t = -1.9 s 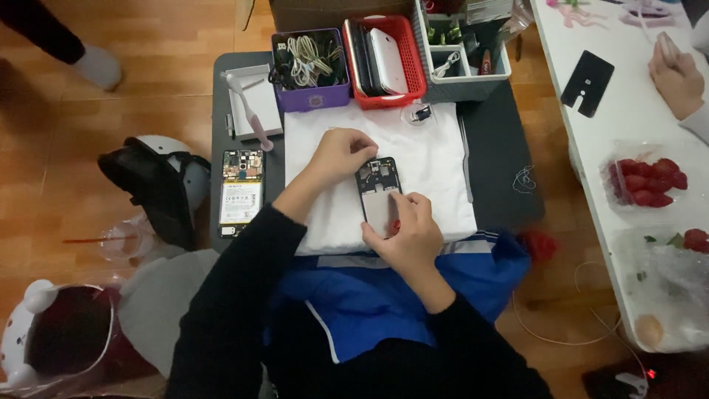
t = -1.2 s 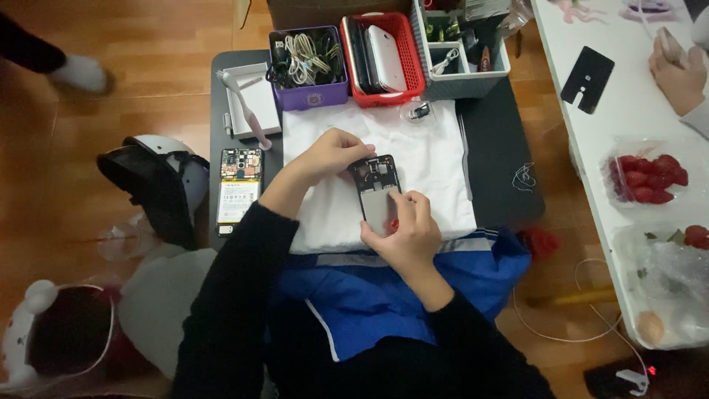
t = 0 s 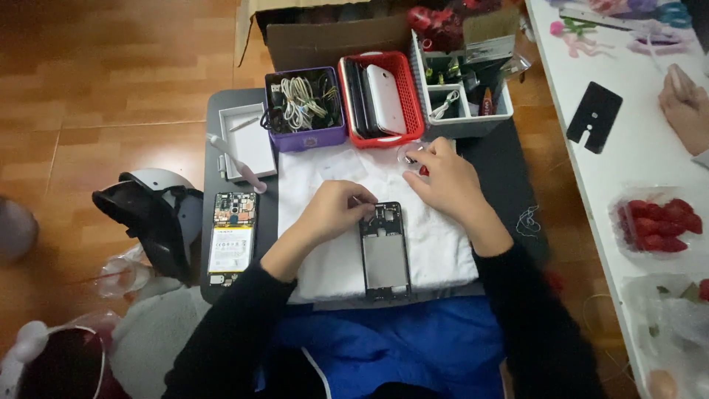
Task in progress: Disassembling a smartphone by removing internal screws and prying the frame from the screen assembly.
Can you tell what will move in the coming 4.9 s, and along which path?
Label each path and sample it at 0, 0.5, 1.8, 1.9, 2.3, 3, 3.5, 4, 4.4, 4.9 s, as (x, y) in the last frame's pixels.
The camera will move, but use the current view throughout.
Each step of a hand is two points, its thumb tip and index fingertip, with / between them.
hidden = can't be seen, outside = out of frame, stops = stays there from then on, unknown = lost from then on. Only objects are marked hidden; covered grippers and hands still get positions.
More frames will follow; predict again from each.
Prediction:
black phone mid-frame: (384, 250) (384, 247) (383, 248) (383, 248) (383, 248) (380, 238) stops
red precision screwdriver: (424, 171) (428, 173) (427, 177) (427, 178) (426, 179) (447, 169) (441, 176) (438, 178) (436, 179) (433, 182)
small metal phone bracket: hidden hidden hidden hidden hidden (416, 162) (409, 171) (406, 173) (403, 178) (401, 186)
left hand: (371, 208)/(374, 203) (369, 207)/(373, 201) (367, 207)/(371, 202) (367, 207)/(371, 202) (367, 208)/(371, 202) (363, 197)/(369, 193) (361, 187)/(365, 182) stops
right hand: (406, 175)/(409, 159) (407, 174)/(411, 155) (407, 176)/(409, 172) (407, 176)/(411, 173) (406, 179)/(412, 177) (421, 165)/(418, 153) (409, 168)/(402, 162) (407, 173)/(399, 162) (404, 174)/(397, 169) (400, 184)/(400, 178)

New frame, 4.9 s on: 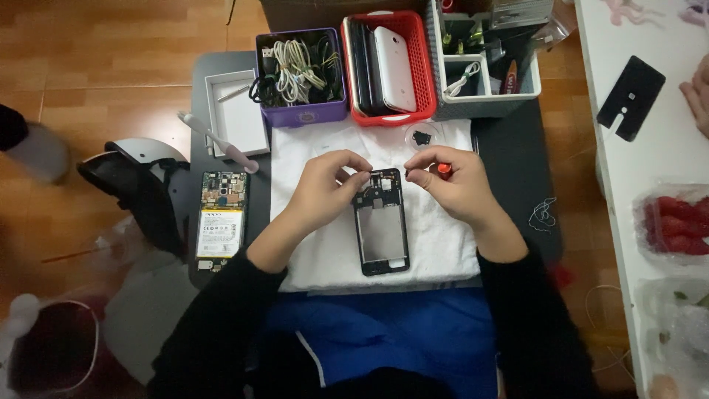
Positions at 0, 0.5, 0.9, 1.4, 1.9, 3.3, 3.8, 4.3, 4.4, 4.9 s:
red precision screwdriver: (443, 170) (425, 186) (421, 193) (418, 196) (416, 198) (424, 204) (422, 204) (417, 200) (416, 200) (412, 200)
small metal phone bracket: (407, 173) (389, 185) (387, 194) (387, 197) (387, 198) (384, 180) stops
left hand: (364, 173)/(368, 168) (386, 182)/(390, 182) (383, 186)/(385, 193) (385, 189)/(386, 197) (384, 189)/(388, 197) (383, 180)/(381, 170) (384, 184)/(383, 172) (382, 182)/(385, 177) stops
right hand: (405, 171)/(406, 163) (384, 191)/(391, 179) (382, 202)/(390, 190) (380, 205)/(391, 196) (376, 204)/(389, 197) (388, 181)/(384, 173) stops

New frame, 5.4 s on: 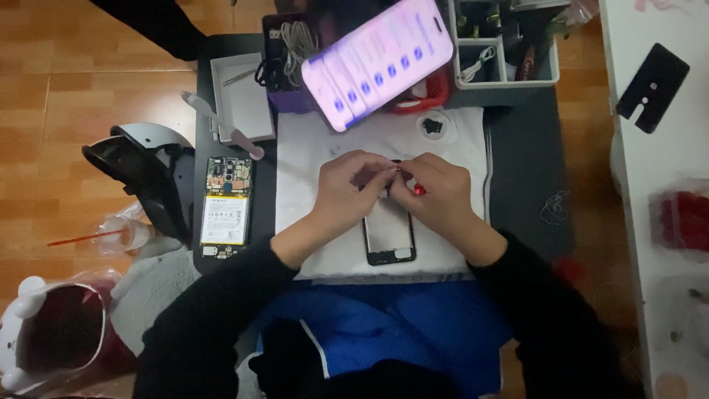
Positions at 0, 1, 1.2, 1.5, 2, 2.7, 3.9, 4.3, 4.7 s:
red precision screwdriver: (418, 190) (478, 169) (449, 171) (452, 172) (442, 166) (436, 172) (431, 185) stops
small metal phone bracket: (397, 168) (388, 155) stops
left hand: (389, 169)/(392, 163) (384, 161)/(387, 145) (384, 161)/(390, 145) (380, 159)/(388, 142) (381, 160)/(391, 144) stops
right hand: (391, 170)/(396, 167) (463, 141)/(437, 150) (506, 129)/(455, 163) (436, 140)/(449, 176) (439, 157)/(423, 160) (429, 161)/(420, 165) (421, 179)/(414, 172) (423, 179)/(417, 173) (422, 182)/(421, 178)

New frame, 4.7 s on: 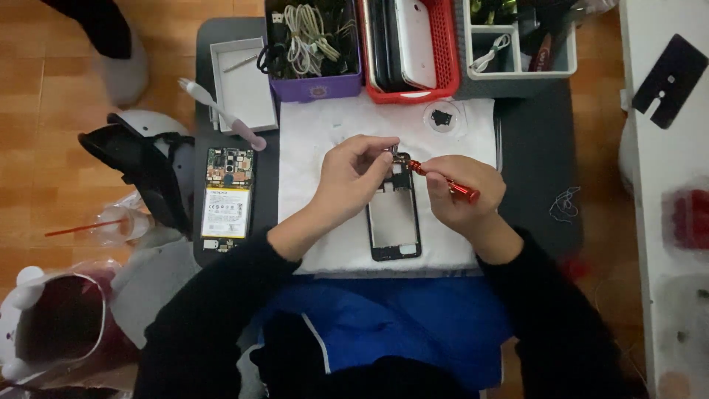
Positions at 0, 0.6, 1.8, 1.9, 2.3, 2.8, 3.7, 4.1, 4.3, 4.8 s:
red precision screwdriver: (440, 180) (439, 180) (431, 193) (431, 192) (434, 190) (439, 193) (429, 157) (444, 154) (440, 153) (438, 149)
small metal phone bracket: (393, 150) (393, 151) (393, 155) (393, 155) (396, 156) (392, 150) (400, 162) (404, 167) (401, 169) hidden
left hand: (388, 156)/(396, 142) (387, 157)/(395, 143) (389, 160)/(395, 150) (389, 161)/(395, 151) (390, 160)/(397, 150) (384, 157)/(392, 144) (401, 164)/(412, 150) (403, 169)/(414, 155) (407, 172)/(420, 148) (397, 175)/(407, 152)
right hand: (429, 177)/(428, 172) (429, 174)/(423, 171) (409, 186)/(416, 176) (411, 187)/(416, 175) (420, 179)/(421, 175) (427, 192)/(428, 183) (407, 158)/(409, 169) (407, 165)/(411, 152) (401, 163)/(410, 143) (412, 153)/(413, 141)

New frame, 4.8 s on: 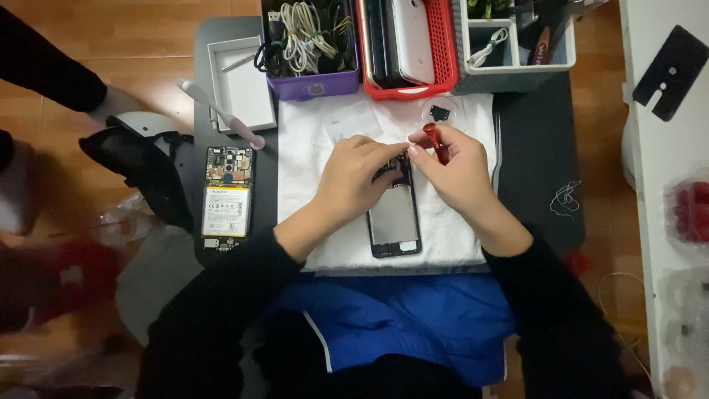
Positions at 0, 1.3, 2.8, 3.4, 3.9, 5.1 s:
red precision screwdriver: (436, 144) (432, 146) (440, 143) (446, 161) (414, 176) (411, 167)
left hand: (396, 171)/(406, 147) (397, 179)/(397, 172) (394, 172)/(402, 141) (384, 179)/(386, 154) (382, 194)/(380, 155) (378, 198)/(377, 156)
right hand: (411, 148)/(411, 136) (418, 146)/(414, 145) (425, 140)/(427, 138) (439, 143)/(414, 150) (400, 169)/(398, 166) (396, 168)/(397, 156)

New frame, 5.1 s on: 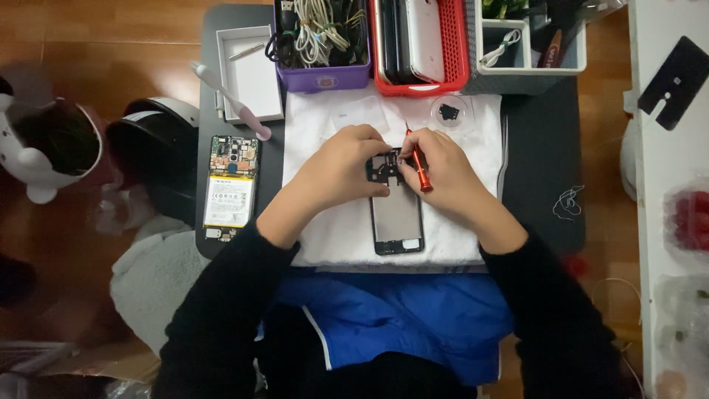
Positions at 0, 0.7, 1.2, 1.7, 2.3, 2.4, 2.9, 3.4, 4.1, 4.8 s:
red precision screwdriver: (419, 164) (423, 163) (443, 158) (436, 159) (450, 153) (451, 152) (459, 146) (428, 151) stops
left hand: (384, 194)/(385, 152) (383, 193)/(381, 154) (388, 194)/(381, 155) (388, 196)/(382, 155) (395, 169)/(393, 163) (398, 160)/(394, 160) (407, 151)/(401, 156) (402, 138)/(398, 149) (377, 162)/(379, 144) (378, 152)/(372, 156)
right hand: (403, 165)/(406, 153) (401, 153)/(402, 148) (423, 142)/(418, 156) (411, 144)/(416, 165) (439, 132)/(427, 153) (441, 129)/(428, 150) (458, 122)/(434, 148) (410, 155)/(413, 154) (413, 161)/(417, 169) (413, 159)/(420, 170)

